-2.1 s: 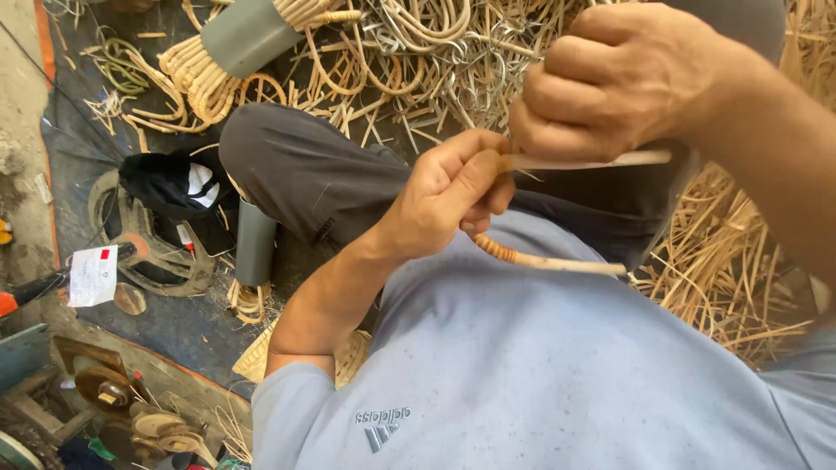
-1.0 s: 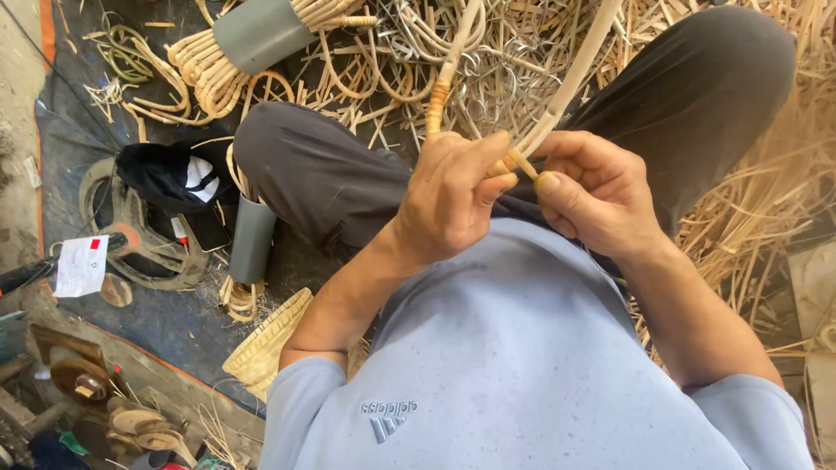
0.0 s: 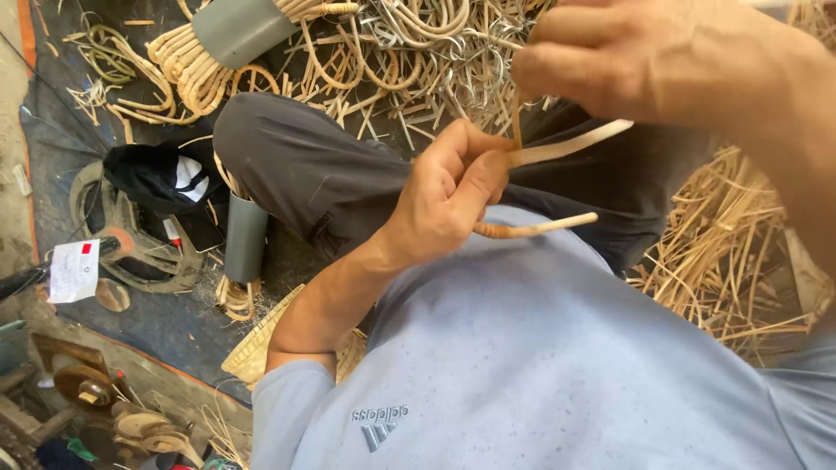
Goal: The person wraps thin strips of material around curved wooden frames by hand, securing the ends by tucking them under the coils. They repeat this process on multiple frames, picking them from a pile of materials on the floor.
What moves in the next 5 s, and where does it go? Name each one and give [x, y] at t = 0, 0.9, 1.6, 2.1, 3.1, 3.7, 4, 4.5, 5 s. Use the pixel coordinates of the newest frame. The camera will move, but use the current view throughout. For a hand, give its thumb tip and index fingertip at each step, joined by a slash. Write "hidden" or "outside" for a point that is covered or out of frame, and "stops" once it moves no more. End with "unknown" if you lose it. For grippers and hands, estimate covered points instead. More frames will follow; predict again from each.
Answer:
U-shaped rattan handle frame: [481, 228] [520, 140] [473, 203] [464, 227] [468, 219] [455, 117] [414, 114] [410, 124] [421, 115]
thin rattan wrapping strip: [516, 120] [524, 150] [501, 148] [504, 143] [565, 202] [506, 153] [512, 173] [513, 161] [518, 158]
left hand: [499, 157]/[507, 152] [503, 153]/[507, 127] [474, 130]/[479, 123] [482, 139]/[495, 139] [478, 135]/[495, 127] [494, 149]/[492, 131] [494, 158]/[499, 148] [488, 159]/[487, 162] [498, 159]/[495, 152]
right hand: [578, 93]/[536, 77] [540, 148]/[533, 151] [515, 167]/[506, 157] [519, 134]/[519, 129] [514, 164]/[515, 171] [528, 186]/[536, 167] [519, 184]/[502, 163] [529, 167]/[518, 159] [536, 161]/[523, 162]

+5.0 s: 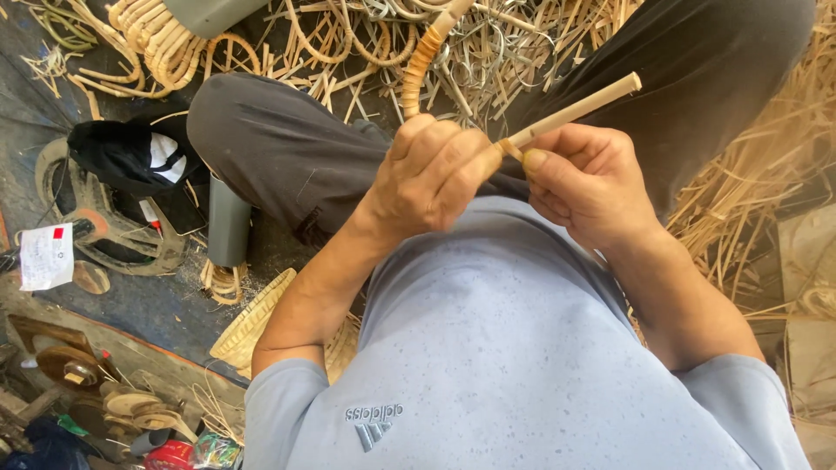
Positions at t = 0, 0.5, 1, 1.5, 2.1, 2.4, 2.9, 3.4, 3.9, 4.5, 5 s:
U-shaped rattan handle frame: [410, 108] [431, 105] [433, 111] [458, 112] [437, 240] [444, 228] [453, 258] [455, 265] [437, 243] [455, 236] [380, 129]
thin rattan wrapping strip: [515, 153] [525, 152] [529, 152] [526, 155] [524, 156] [491, 153] [493, 144] [482, 194] [476, 176] [481, 194] [677, 152]
left hand: [494, 157]/[492, 150] [513, 148]/[510, 122] [518, 157]/[518, 132] [516, 161]/[523, 129] [445, 157]/[463, 144] [444, 138]/[457, 129] [470, 173]/[480, 172] [463, 178]/[470, 166] [433, 160]/[447, 147] [471, 230]/[456, 204] [481, 179]/[492, 170]
right hand: [534, 157]/[520, 157] [541, 157]/[531, 161] [546, 157]/[533, 170] [539, 159]/[528, 164] [526, 144]/[527, 158] [518, 175]/[523, 199] [499, 121]/[503, 120] [490, 233]/[501, 223] [495, 194]/[464, 170] [476, 150]/[470, 140] [535, 199]/[523, 183]

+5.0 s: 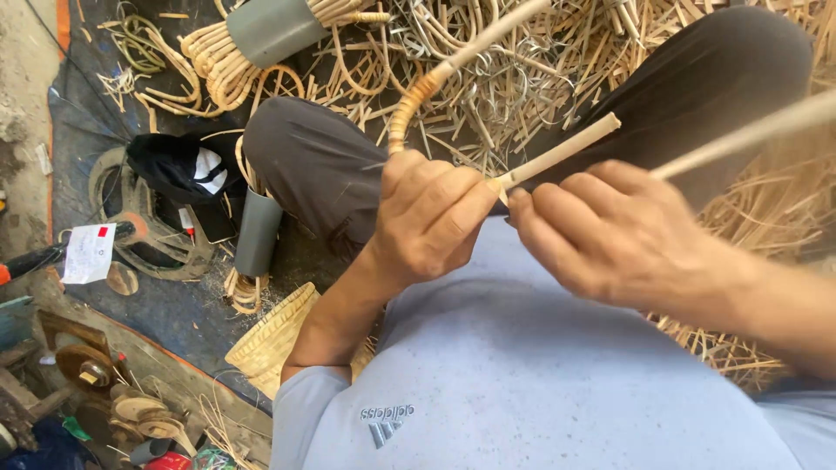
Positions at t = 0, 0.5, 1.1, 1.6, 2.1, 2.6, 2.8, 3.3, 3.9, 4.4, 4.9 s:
U-shaped rattan handle frame: [396, 141] [404, 130] [447, 159] [476, 222] [487, 231] stops
thin rattan wrapping strip: [666, 170] [510, 179] [548, 142] [579, 236] [530, 102] [553, 92] [595, 92] [588, 95] [582, 95] [587, 96] [594, 102]
left hand: [486, 190]/[496, 180] [499, 173]/[480, 174] [490, 204]/[487, 182] [483, 161]/[495, 143] [518, 168]/[528, 156] [506, 169]/[527, 155] [505, 168]/[523, 155] [503, 171]/[521, 155] [508, 169]/[524, 153] [504, 173]/[518, 162] [504, 171]/[520, 161]
right hand: [537, 211]/[525, 195] [528, 183]/[514, 173] [604, 125]/[587, 105] [694, 333]/[651, 327] [531, 155]/[522, 140] [553, 99]/[552, 101] [587, 88]/[587, 90] [579, 93]/[586, 94] [563, 109]/[575, 105] [566, 109]/[582, 111] [570, 113]/[584, 118]

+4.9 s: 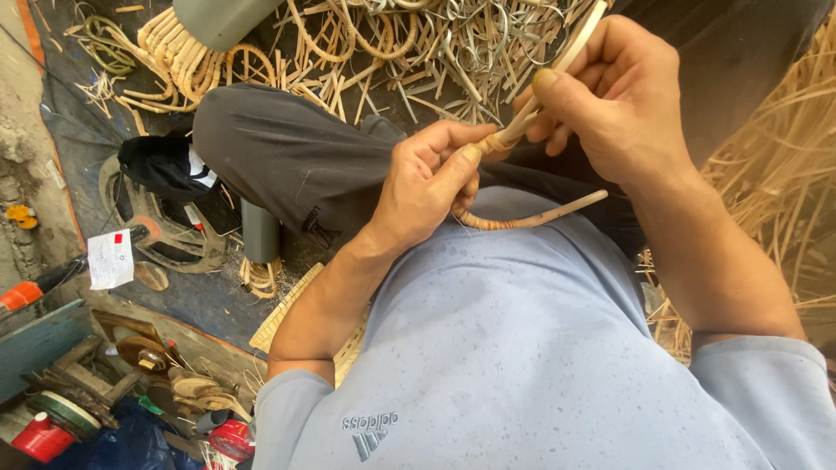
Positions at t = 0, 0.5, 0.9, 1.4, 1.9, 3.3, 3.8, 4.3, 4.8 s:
thin rattan wrapping strip: [568, 55] [571, 56] [577, 56] [572, 63] [545, 79] [540, 112] [537, 112] [554, 87] [525, 157]
left hand: [475, 148]/[495, 133] [476, 155]/[495, 136] [474, 151]/[493, 132] [474, 152]/[493, 134] [480, 151]/[498, 136] [485, 157]/[505, 142] [487, 157]/[505, 144] [495, 160]/[511, 147] [497, 159]/[513, 148]
right hand: [540, 72]/[560, 76] [548, 70]/[570, 75] [549, 74]/[571, 85] [546, 84]/[565, 81] [511, 165]/[509, 123] [539, 81]/[566, 61] [526, 110]/[549, 85] [525, 137]/[526, 121] [529, 141]/[535, 113]

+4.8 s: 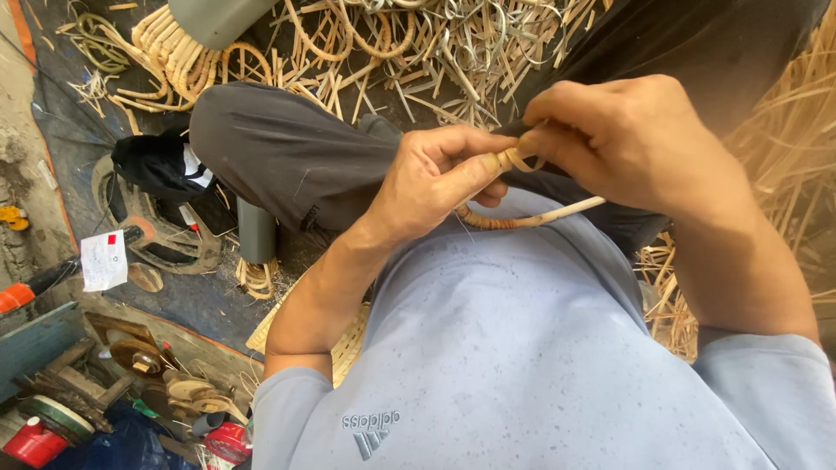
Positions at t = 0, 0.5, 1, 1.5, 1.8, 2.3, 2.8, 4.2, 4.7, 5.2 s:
U-shaped rattan handle frame: [465, 214] [467, 214] [467, 218] [484, 167] [432, 142] [485, 167] [473, 178] [553, 147] [504, 199] [514, 201]
thin rattan wrapping strip: [525, 157] [543, 118] [538, 137] [532, 138] [520, 112] [522, 109] [518, 102] [519, 78] [443, 268] [445, 266]
left hand: [497, 159]/[513, 147] [494, 156]/[512, 139] [497, 162]/[518, 146] [480, 182]/[493, 142] [491, 178]/[505, 141] [477, 175]/[494, 144] [471, 146]/[489, 124] [456, 170]/[457, 143] [448, 256]/[468, 251] [453, 259]/[468, 255]
right hand: [529, 140]/[535, 113] [556, 143]/[573, 130] [538, 172]/[545, 179] [521, 196]/[528, 175] [524, 182]/[532, 192] [519, 174]/[513, 173] [505, 155]/[506, 156] [520, 151]/[527, 139] [481, 262]/[496, 240] [497, 272]/[509, 251]

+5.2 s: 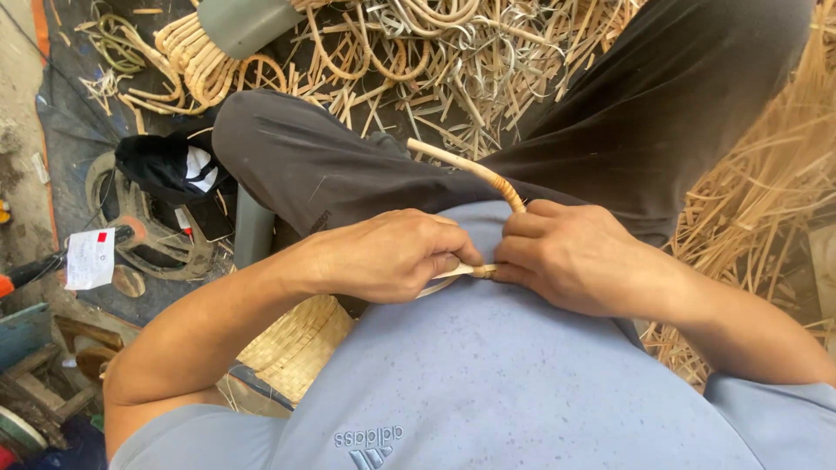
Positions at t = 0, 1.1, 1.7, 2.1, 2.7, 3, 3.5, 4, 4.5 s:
U-shaped rattan handle frame: [519, 215] [524, 240] [534, 247] [536, 234] [531, 238] [535, 237] [539, 233] [533, 191] [522, 191]
thin rattan wrapping strip: [451, 274] [532, 209] [522, 275] [492, 274] [502, 267] [496, 275] [509, 264] [537, 177] [526, 182]
left hand: [460, 266]/[473, 264] [452, 251]/[474, 256] [464, 260]/[487, 268] [466, 260]/[487, 269] [466, 269]/[482, 264] [481, 278]/[488, 268] [489, 268]/[486, 259] [532, 195]/[511, 140] [518, 197]/[512, 172]
right hand: [499, 282]/[511, 263] [542, 240]/[564, 170] [562, 289]/[586, 281] [506, 291]/[534, 269] [526, 280]/[542, 262] [506, 295]/[543, 280] [525, 274]/[549, 262] [545, 204]/[525, 198] [528, 212]/[520, 206]

